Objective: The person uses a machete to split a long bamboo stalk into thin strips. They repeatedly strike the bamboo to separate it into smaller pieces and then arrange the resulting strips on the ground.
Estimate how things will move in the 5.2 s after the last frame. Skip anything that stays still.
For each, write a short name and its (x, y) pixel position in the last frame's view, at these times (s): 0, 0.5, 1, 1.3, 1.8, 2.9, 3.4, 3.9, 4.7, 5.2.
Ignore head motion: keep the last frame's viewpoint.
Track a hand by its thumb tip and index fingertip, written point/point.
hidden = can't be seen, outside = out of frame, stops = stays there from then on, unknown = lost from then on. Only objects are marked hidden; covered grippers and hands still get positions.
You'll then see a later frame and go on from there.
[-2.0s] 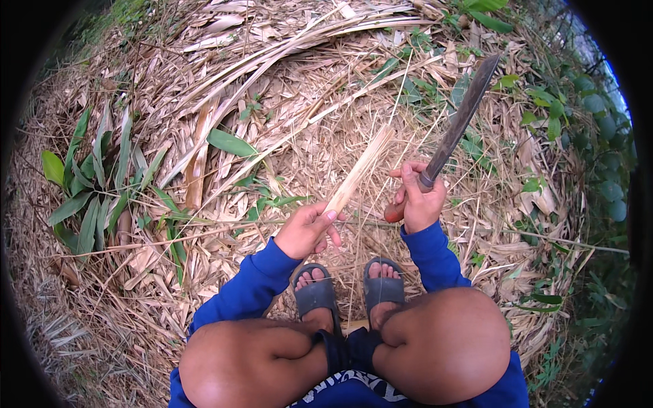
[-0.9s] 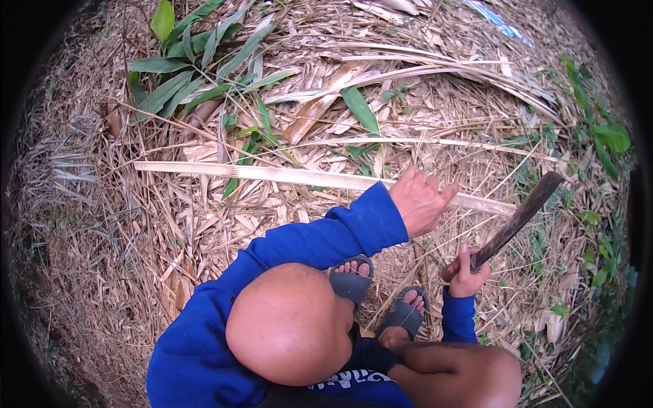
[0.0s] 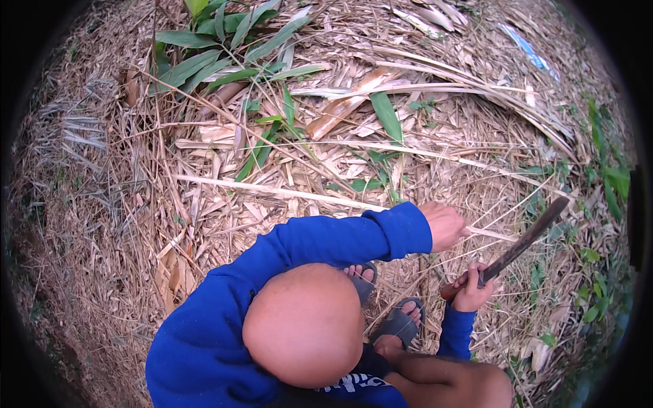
machete with wooden handle: (513, 251) (443, 224) (437, 223) (432, 220) (428, 215) (436, 196) (433, 201) (435, 196) (436, 190) (428, 193)
long flat bamboo strip: (342, 202) (483, 243) (477, 249) (483, 246) (477, 237) (478, 214) (475, 207) stops
left hand: (464, 235)/(452, 232) (448, 245)/(442, 257) (439, 253)/(436, 252) (443, 256)/(440, 253) (436, 246)/(431, 247) (446, 226)/(439, 226) (443, 219)/(435, 221) (446, 222)/(438, 232) (446, 224)/(448, 228) (442, 221)/(444, 220)
right hand: (474, 263)/(474, 265) (448, 268)/(454, 269) (448, 267)/(454, 270) (451, 261)/(455, 266) (446, 258)/(450, 259) (455, 239)/(458, 240) (451, 242)/(454, 244) (453, 239)/(456, 240) (449, 236)/(455, 241) (449, 232)/(453, 238)

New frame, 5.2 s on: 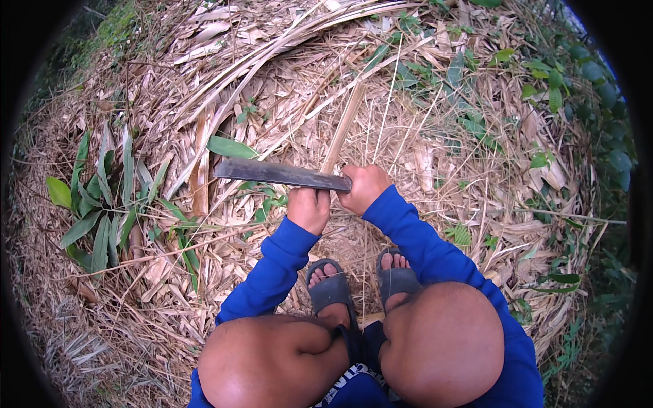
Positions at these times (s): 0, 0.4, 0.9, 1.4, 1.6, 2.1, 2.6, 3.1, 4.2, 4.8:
machete with wooden handle: (294, 175) (313, 171) (299, 170) (297, 171) (296, 175) (315, 177) (301, 175) (294, 176) (309, 179) (297, 178)
long flat bamboo strip: (338, 141) (333, 137) (338, 136) (337, 137) (339, 140) (349, 151) (353, 145) (348, 144) (345, 155) (348, 147)
left hand: (322, 185)/(324, 182) (320, 178)/(330, 179) (323, 179)/(332, 177) (323, 177)/(328, 184) (321, 179)/(325, 188) (327, 184)/(336, 189) (335, 191)/(342, 185) (337, 194)/(339, 191) (329, 188)/(336, 195) (337, 189)/(341, 199)
right hand: (342, 183)/(352, 184) (360, 187)/(367, 185) (352, 185)/(359, 180) (349, 182)/(356, 178) (345, 185)/(352, 181) (360, 194)/(367, 191) (351, 192)/(358, 189) (346, 193)/(353, 190) (351, 199)/(357, 196) (350, 190)/(356, 186)

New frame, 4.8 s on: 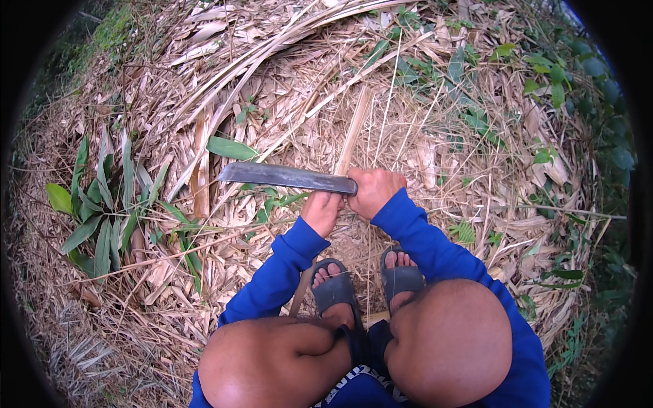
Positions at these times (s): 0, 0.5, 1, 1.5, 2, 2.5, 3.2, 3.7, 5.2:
machete with wooden handle: (298, 178) (293, 178) (293, 172) (291, 176) (298, 171) (289, 170) (292, 170) (297, 179) (311, 164)
left hand: (339, 188)/(343, 199) (339, 189)/(342, 194) (339, 186)/(343, 187) (339, 188)/(342, 188) (337, 186)/(339, 191) (335, 185)/(336, 186) (337, 187)/(337, 188) (333, 191)/(333, 188) (333, 185)/(333, 193)

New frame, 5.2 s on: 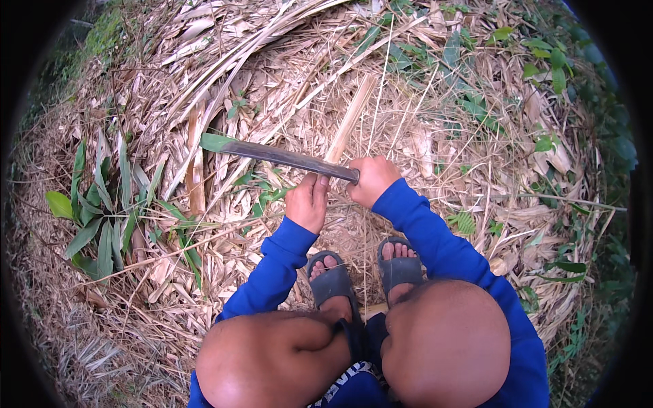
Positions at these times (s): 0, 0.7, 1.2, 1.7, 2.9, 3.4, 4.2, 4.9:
machete with wooden handle: (298, 160) (292, 161) (305, 182) (288, 166) (395, 142) stops
long flat bamboo strip: (344, 133) (341, 133) (342, 137) (338, 123) (219, 238) (225, 202) (241, 220) (210, 249)
left hand: (324, 179)/(325, 188) (324, 178)/(325, 187) (323, 185)/(327, 199) (322, 176)/(328, 185) (313, 187)/(298, 192) (310, 171)/(296, 175) (320, 173)/(309, 179) (327, 234)/(310, 239)
right hand: (353, 183)/(353, 177) (352, 184)/(349, 177) (355, 189)/(356, 178) (356, 181)/(356, 173) (335, 176)/(332, 153) (327, 167)/(343, 164) (332, 169)/(351, 168) (345, 226)/(361, 238)

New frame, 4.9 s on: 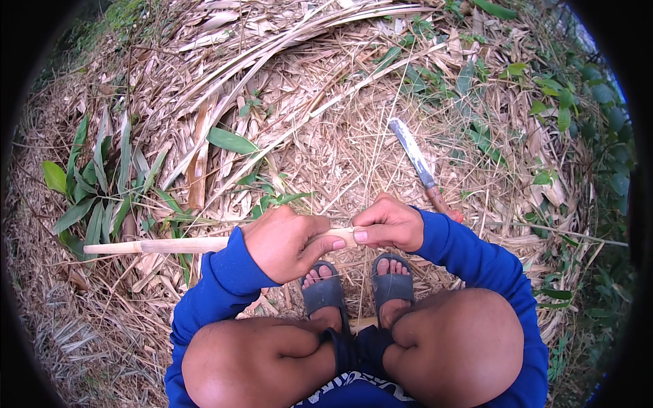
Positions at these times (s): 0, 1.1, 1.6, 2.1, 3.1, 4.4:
long flat bamboo strip: (216, 245) (216, 220) (191, 221) (171, 235) (363, 151) (177, 284)
left hand: (338, 241)/(319, 245) (321, 164)/(302, 170) (310, 189)/(292, 198) (351, 192)/(337, 220) (400, 157)/(378, 148) (329, 173)/(310, 185)
right hand: (356, 235)/(368, 249) (352, 159)/(367, 164) (344, 188)/(357, 192) (383, 185)/(375, 215) (416, 136)/(375, 117) (350, 177)/(353, 156)

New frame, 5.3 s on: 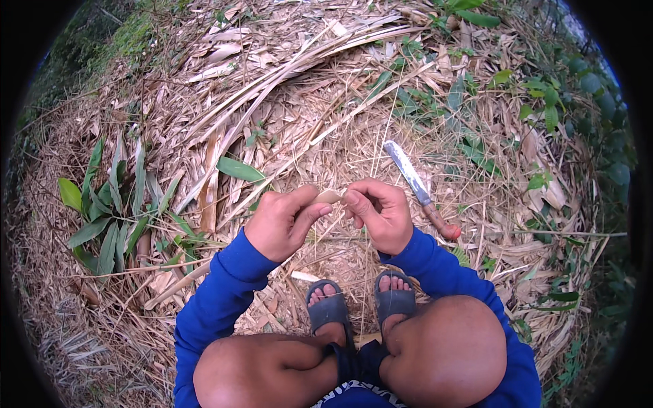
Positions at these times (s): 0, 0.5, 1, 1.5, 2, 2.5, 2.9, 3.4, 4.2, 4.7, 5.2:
machete with wooden handle: (416, 187) (416, 187) (414, 179) (490, 125) (306, 191) (302, 199) (297, 207) (304, 216) (297, 204) (297, 210) (408, 127)
long flat bamboo strip: (198, 272) (208, 253) (224, 271) (319, 201) hidden hidden hidden (232, 292) (222, 281) (225, 256) (215, 238)
short bamboo piece: (349, 202) (435, 136) (383, 155) stops
left hand: (328, 207)/(319, 209) (313, 196)/(318, 180) (321, 208)/(317, 178) (318, 200)/(313, 217) (333, 206)/(334, 199) (341, 211)/(339, 204) (341, 214)/(336, 209) (328, 218)/(324, 216) (333, 211)/(331, 209) (327, 208)/(317, 208) (306, 182)/(285, 191)
right hand: (347, 194)/(342, 199) (431, 142)/(433, 124) (424, 204)/(432, 192) (462, 165)/(468, 163) (359, 212)/(373, 210) (365, 208)/(372, 204) (361, 210)/(369, 209) (354, 213)/(363, 212) (353, 216)/(366, 214) (348, 207)/(361, 202) (405, 167)/(410, 172)

